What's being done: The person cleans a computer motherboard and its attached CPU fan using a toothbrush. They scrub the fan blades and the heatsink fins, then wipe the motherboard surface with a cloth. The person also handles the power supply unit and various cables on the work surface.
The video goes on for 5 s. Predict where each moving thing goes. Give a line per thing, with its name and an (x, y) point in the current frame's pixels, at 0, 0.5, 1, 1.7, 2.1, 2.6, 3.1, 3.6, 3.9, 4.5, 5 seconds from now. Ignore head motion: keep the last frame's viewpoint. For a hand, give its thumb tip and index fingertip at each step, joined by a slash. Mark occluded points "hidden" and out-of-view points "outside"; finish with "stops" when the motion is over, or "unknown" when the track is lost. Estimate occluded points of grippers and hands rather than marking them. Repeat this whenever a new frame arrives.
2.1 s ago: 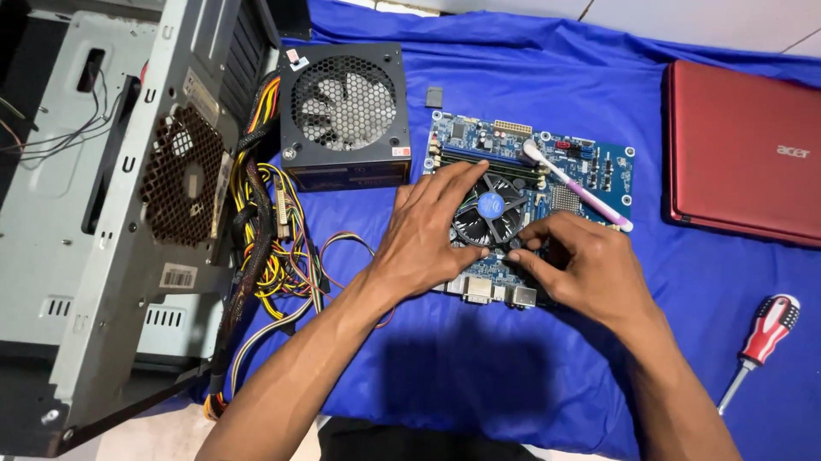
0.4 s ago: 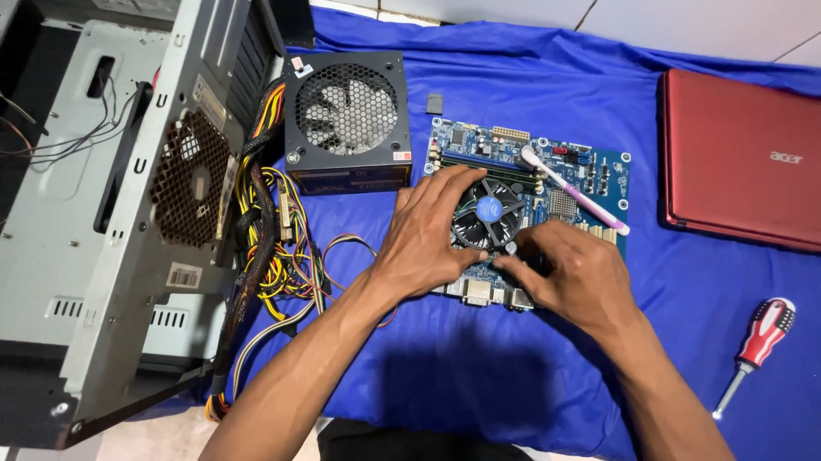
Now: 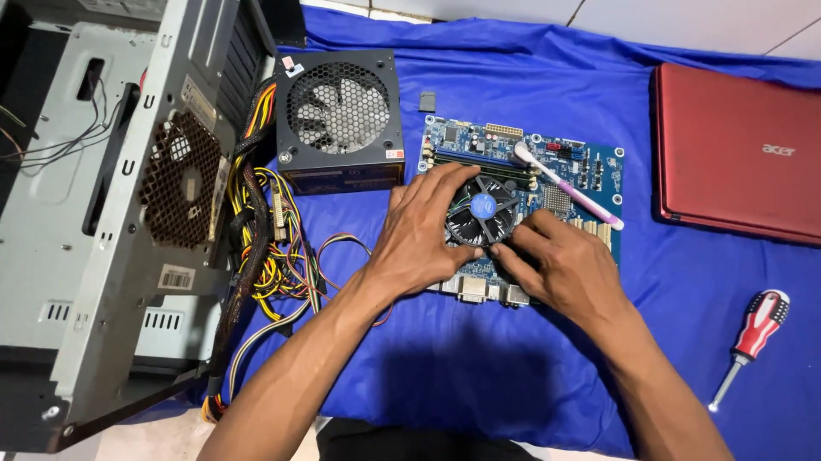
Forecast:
blue motherboard with CPU fan: (517, 214) (517, 214) (517, 214) (520, 225) (517, 222) (522, 233) (517, 237) (519, 240) (513, 242) stops
pink and white toothbrush: (568, 187) (568, 187) (568, 187) (565, 182) (614, 184) (618, 195) (615, 194) stops
left hand: (479, 255)/(476, 170) (478, 258)/(478, 172) (484, 263)/(476, 166) (462, 212)/(443, 179) (451, 209)/(419, 194) (415, 220)/(413, 226) (438, 208)/(439, 208) (425, 210)/(445, 209) (418, 213)/(443, 209) (420, 210)/(416, 205) (422, 213)/(422, 207)
right hand: (497, 249)/(519, 255) (507, 245)/(516, 243) (523, 237)/(533, 234) (586, 206)/(600, 198) (620, 199)/(641, 199) (609, 204)/(632, 201) (610, 198)/(622, 198) (606, 195)/(616, 195) (605, 191)/(626, 175) (456, 220)/(468, 211) (448, 218)/(466, 214)

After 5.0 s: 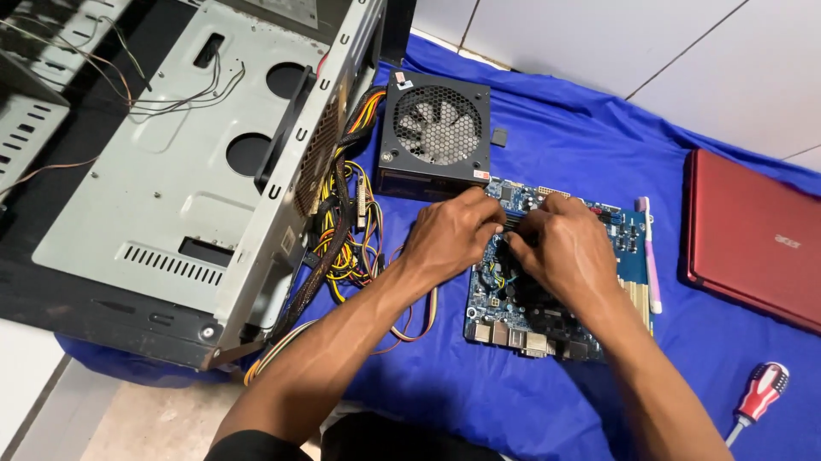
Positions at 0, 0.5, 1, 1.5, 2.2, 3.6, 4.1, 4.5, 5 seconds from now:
left hand: (496, 228)/(497, 222) (507, 240)/(513, 229) (512, 230)/(522, 236) (516, 233)/(529, 240) (522, 237)/(517, 233) (524, 235)/(519, 230) (516, 238)/(524, 229) (521, 232)/(535, 228) (528, 229)/(524, 228)
right hand: (513, 238)/(528, 237) (595, 229)/(601, 215) (600, 233)/(606, 213) (602, 232)/(606, 213) (603, 232)/(607, 214) (607, 231)/(610, 209) (630, 238)/(657, 224) (635, 233)/(681, 230) (635, 236)/(661, 244)

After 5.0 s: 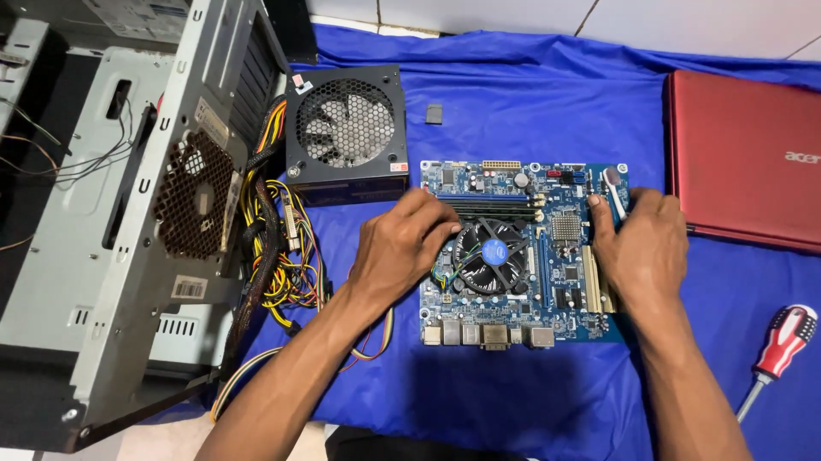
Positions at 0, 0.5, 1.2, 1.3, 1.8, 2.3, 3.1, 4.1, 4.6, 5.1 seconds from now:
left hand: (455, 221)/(451, 220) (448, 225)/(462, 218) (450, 219)/(433, 210) (451, 218)/(439, 213) (433, 223)/(461, 221) (431, 225)/(460, 218) (434, 223)/(458, 231) stops
right hand: (599, 197)/(636, 198) (599, 198)/(637, 197) (599, 199)/(637, 196) (596, 199)/(638, 182) (564, 208)/(574, 191) (564, 210)/(573, 192) (535, 234)/(515, 222) (534, 226)/(525, 226) (530, 232)/(514, 219) (536, 230)/(517, 221)

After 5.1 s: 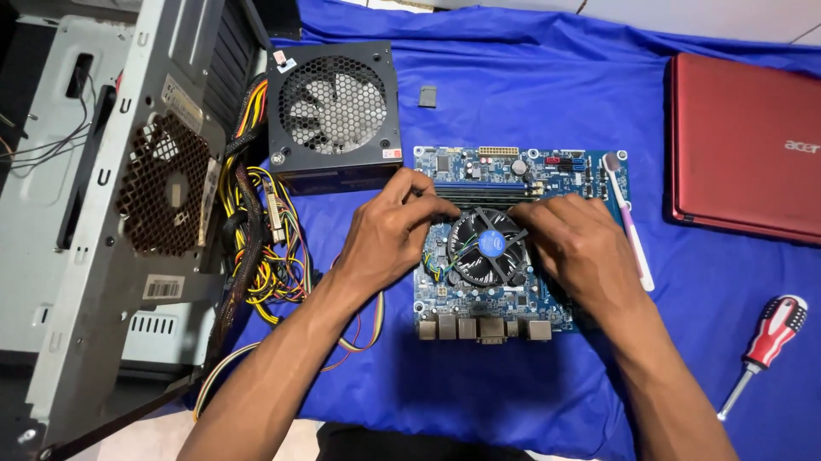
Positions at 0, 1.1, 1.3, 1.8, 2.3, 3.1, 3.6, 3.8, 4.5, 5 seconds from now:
left hand: (424, 212)/(452, 218) (420, 213)/(449, 216) (422, 211)/(452, 217) (419, 211)/(449, 217) (419, 209)/(449, 214) (441, 230)/(446, 228) (437, 225)/(464, 219) (449, 223)/(463, 216) (430, 213)/(438, 210) (429, 213)/(438, 209)
right hand: (533, 220)/(512, 211) (539, 223)/(514, 211) (542, 214)/(520, 212) (527, 220)/(523, 209) (524, 220)/(517, 213) (547, 211)/(548, 194) (548, 207)/(545, 197) (547, 207)/(544, 198) (536, 308)/(519, 263) (568, 293)/(554, 274)

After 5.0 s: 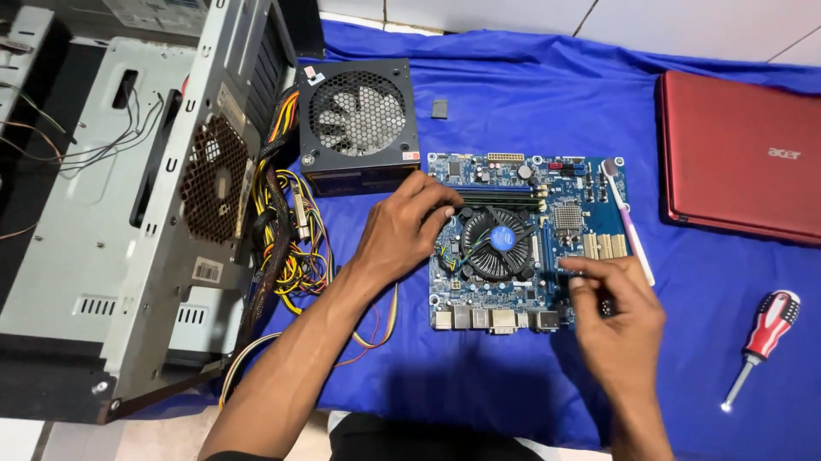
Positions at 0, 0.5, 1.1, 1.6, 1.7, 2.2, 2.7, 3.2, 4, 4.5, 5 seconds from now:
right hand: (578, 279)/(565, 261) (537, 283)/(537, 243) (541, 279)/(538, 248) (535, 277)/(531, 248) (535, 276)/(531, 256) (523, 276)/(524, 256) (529, 275)/(534, 251) (528, 276)/(536, 251) (521, 277)/(530, 255) (514, 279)/(531, 248) (517, 280)/(532, 255)

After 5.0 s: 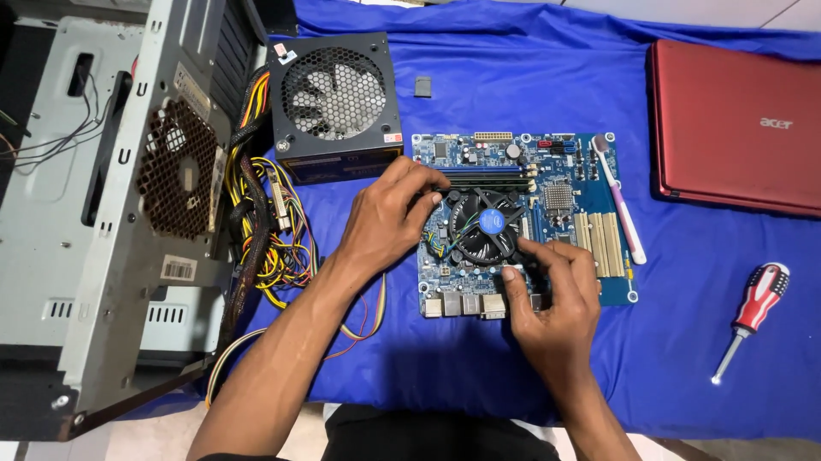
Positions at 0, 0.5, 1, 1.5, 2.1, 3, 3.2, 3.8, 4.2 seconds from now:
pink and white toothbrush: (620, 199) (620, 199) (620, 199) (620, 199) (620, 199) (620, 199) (620, 199) (620, 199) (626, 228)
right hand: (508, 266)/(523, 240) (525, 265)/(519, 259) (522, 264)/(529, 235) (514, 274)/(524, 243) (516, 272)/(527, 244) (517, 271)/(527, 238) (549, 262)/(537, 260) (592, 255)/(617, 227) (619, 268)/(627, 248)

